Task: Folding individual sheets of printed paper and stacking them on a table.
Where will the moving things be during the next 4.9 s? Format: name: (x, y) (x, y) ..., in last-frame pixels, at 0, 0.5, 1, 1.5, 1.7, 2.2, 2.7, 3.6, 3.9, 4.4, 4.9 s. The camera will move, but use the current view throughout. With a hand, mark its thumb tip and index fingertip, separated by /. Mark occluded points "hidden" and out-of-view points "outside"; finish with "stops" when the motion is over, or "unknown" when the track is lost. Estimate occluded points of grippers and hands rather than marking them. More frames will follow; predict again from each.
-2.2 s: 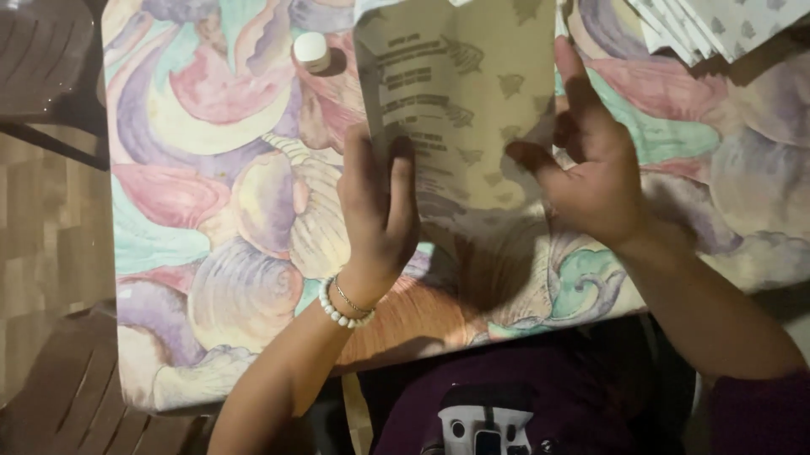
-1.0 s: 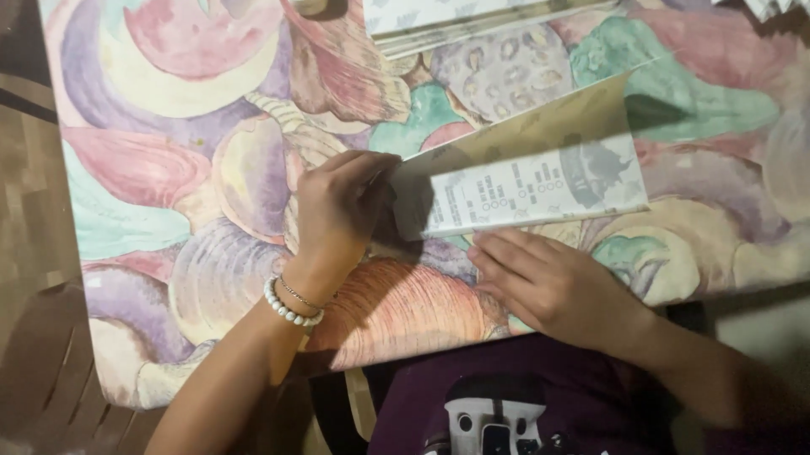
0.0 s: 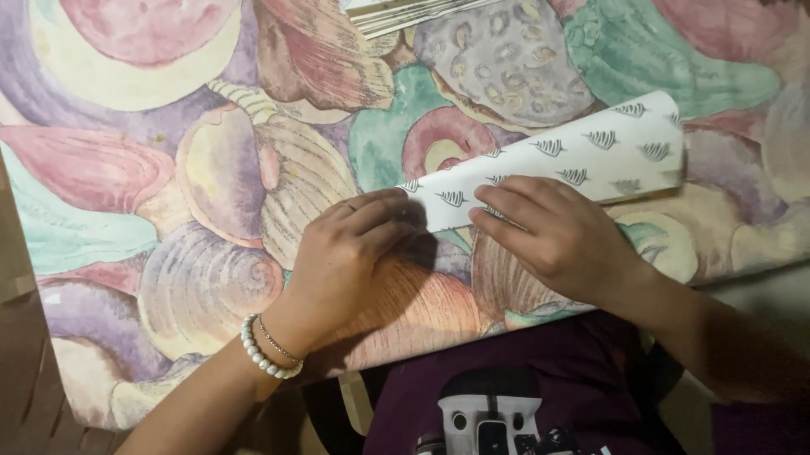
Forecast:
left hand: (412, 240)/(423, 225) (383, 260)/(426, 228) (412, 248)/(432, 228) (418, 254)/(428, 243) (427, 253)/(440, 242) (411, 243)/(441, 227) (396, 235)/(428, 235) (414, 239)/(459, 206) (434, 260)/(482, 215) (426, 251)/(463, 235) (407, 231)/(447, 229)
right hand: (502, 222)/(479, 212) (507, 225)/(491, 200) (509, 225)/(483, 206) (526, 233)/(489, 212) (554, 212)/(533, 207) (571, 208)/(542, 206) (602, 207)/(566, 203) (554, 139)/(551, 143) (615, 119)/(631, 88) (616, 219)/(568, 206) (637, 208)/(600, 200)

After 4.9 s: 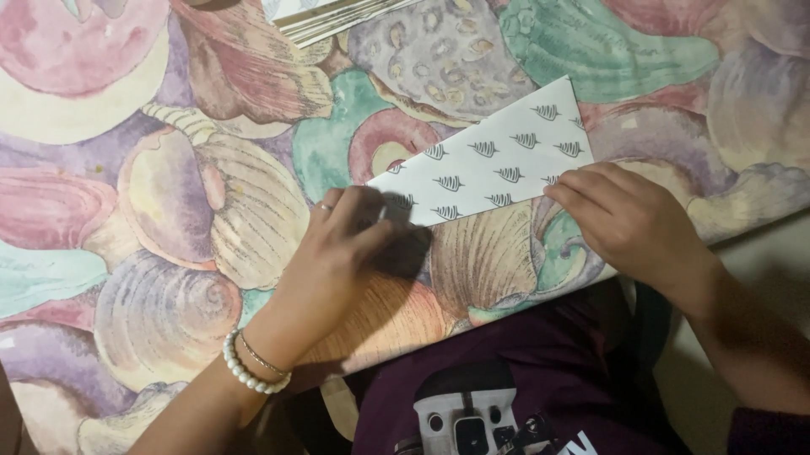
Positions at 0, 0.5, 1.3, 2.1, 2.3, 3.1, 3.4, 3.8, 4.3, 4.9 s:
white leaf-printed paper sheet: (481, 164) (485, 165) (482, 162) (485, 160) (487, 160) (477, 163) (482, 164) (476, 161) (478, 163) (485, 185)
left hand: (358, 238)/(399, 232) (364, 245)/(408, 220) (374, 237)/(422, 214) (377, 251)/(448, 218) (380, 252)/(452, 218) (369, 245)/(423, 193) (396, 280)/(415, 213) (425, 289)/(425, 221) (420, 282)/(426, 222) (397, 271)/(377, 185)
right hand: (586, 193)/(550, 188) (564, 206)/(543, 192) (525, 208)/(511, 200) (560, 116)/(580, 78) (539, 195)/(525, 197) (470, 174)/(455, 130) (545, 107)/(549, 113) (522, 195)/(498, 192) (511, 173)/(490, 113) (518, 128)/(514, 136)

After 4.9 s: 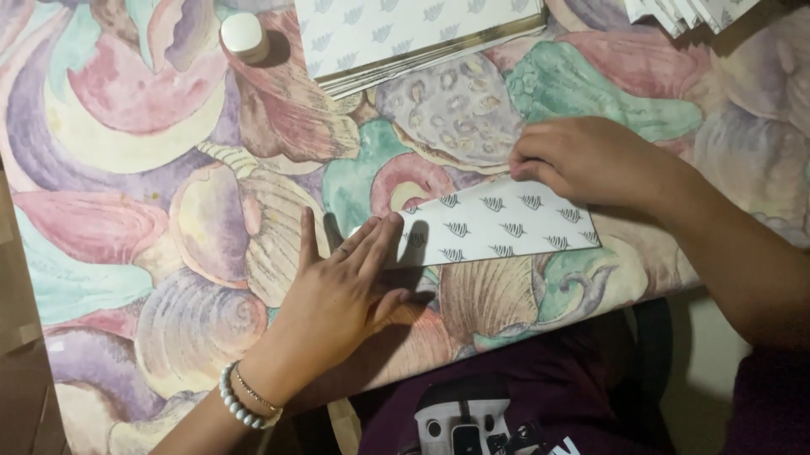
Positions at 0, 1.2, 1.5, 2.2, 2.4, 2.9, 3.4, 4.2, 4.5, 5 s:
white leaf-printed paper sheet: (494, 219) (693, 18) outside stops
white leaf-printed paper sheet: (411, 28) (411, 28) (411, 28) outside outside outside outside outside outside outside
left hand: (413, 294)/(398, 216) (315, 139)/(281, 74) (304, 10)/outside (370, 76)/(377, 37) (374, 75)/(378, 58) (392, 38)/outside (351, 67)/(376, 61) (353, 48)/(355, 40) (350, 44)/(358, 43) (365, 7)/(371, 11)

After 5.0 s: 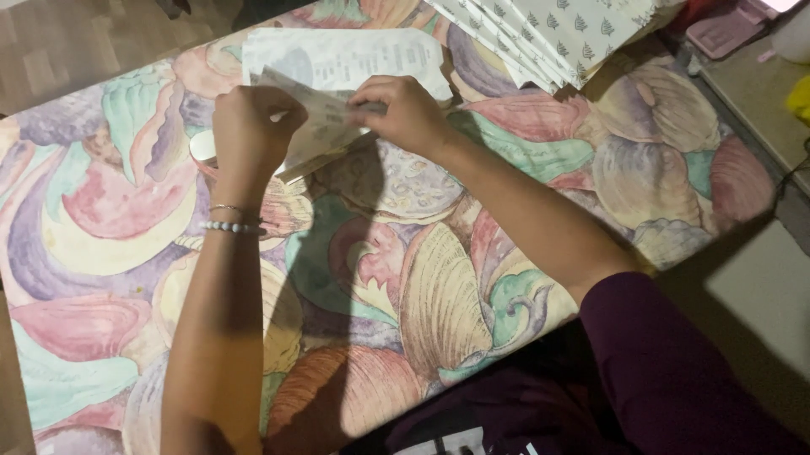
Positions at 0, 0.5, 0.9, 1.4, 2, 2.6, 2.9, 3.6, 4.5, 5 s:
white leaf-printed paper sheet: (335, 86) (350, 161) (355, 225) (321, 207) (298, 219) (313, 216) (307, 208) (291, 215) (293, 208) (284, 204)
left hand: (300, 108)/(304, 110) (181, 165)/(286, 162) (292, 220)/(284, 197) (256, 241)/(234, 205) (219, 251)/(202, 232) (229, 244)/(223, 243) (223, 244)/(215, 250) (223, 242)/(228, 237) (230, 230)/(228, 224) (222, 229)/(225, 223)
right hand: (349, 115)/(347, 106) (387, 201)/(359, 183) (387, 286)/(366, 242) (414, 201)/(422, 116) (424, 187)/(437, 109) (420, 177)/(432, 116) (414, 193)/(432, 110) (418, 183)/(437, 105) (414, 185)/(417, 117) (414, 183)/(426, 120)

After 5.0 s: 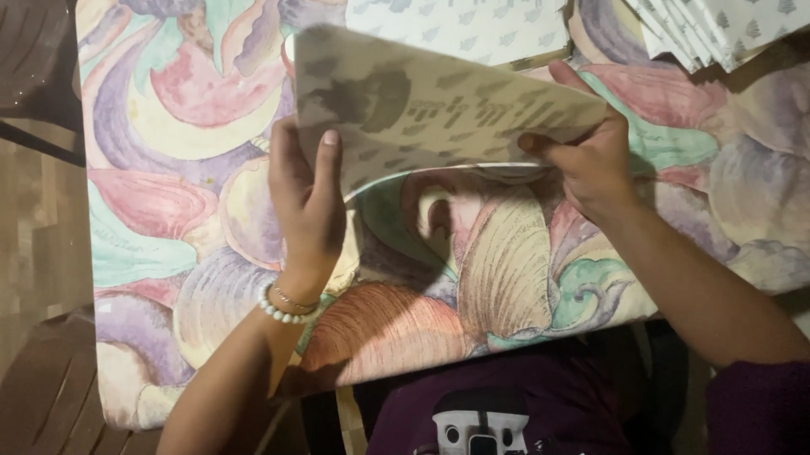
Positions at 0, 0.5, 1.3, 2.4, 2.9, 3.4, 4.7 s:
white leaf-printed paper sheet: (430, 111) (437, 118) (443, 104) (419, 108) (443, 192) (444, 237) (441, 232)
left hand: (327, 135)/(328, 132) (332, 145)/(335, 131) (340, 151)/(339, 131) (336, 150)/(336, 130) (371, 214)/(376, 209) (356, 169)/(355, 126) (362, 158)/(368, 165)
right hand: (517, 141)/(550, 73) (524, 133)/(547, 74) (508, 140)/(535, 119) (451, 45)/(462, 43) (474, 108)/(465, 113) (431, 157)/(433, 159) (431, 156)/(434, 155)

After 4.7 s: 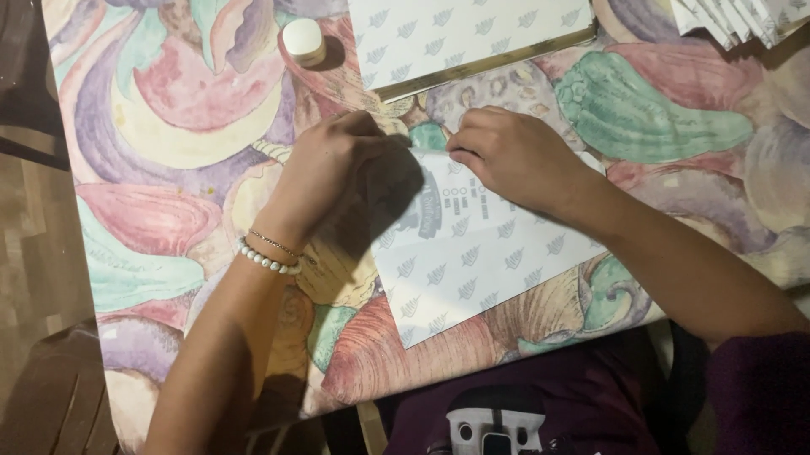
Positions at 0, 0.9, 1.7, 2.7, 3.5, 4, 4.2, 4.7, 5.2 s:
white leaf-printed paper sheet: (468, 234) (476, 233) (471, 233) (490, 232) stops
left hand: (381, 159)/(387, 166) (381, 169)/(382, 176) (380, 176)/(377, 179) (411, 197)/(421, 180) (417, 199)/(429, 179) (422, 203)/(467, 155) (433, 199)/(474, 154) (441, 200)/(486, 154) (441, 204)/(492, 155)
right hand: (455, 153)/(457, 150) (492, 163)/(476, 161) (480, 175)/(469, 172) (559, 163)/(538, 168) (557, 176)/(500, 162) (564, 170)/(481, 156) (592, 181)/(511, 160) (596, 168)/(535, 157) (599, 167)/(523, 156)

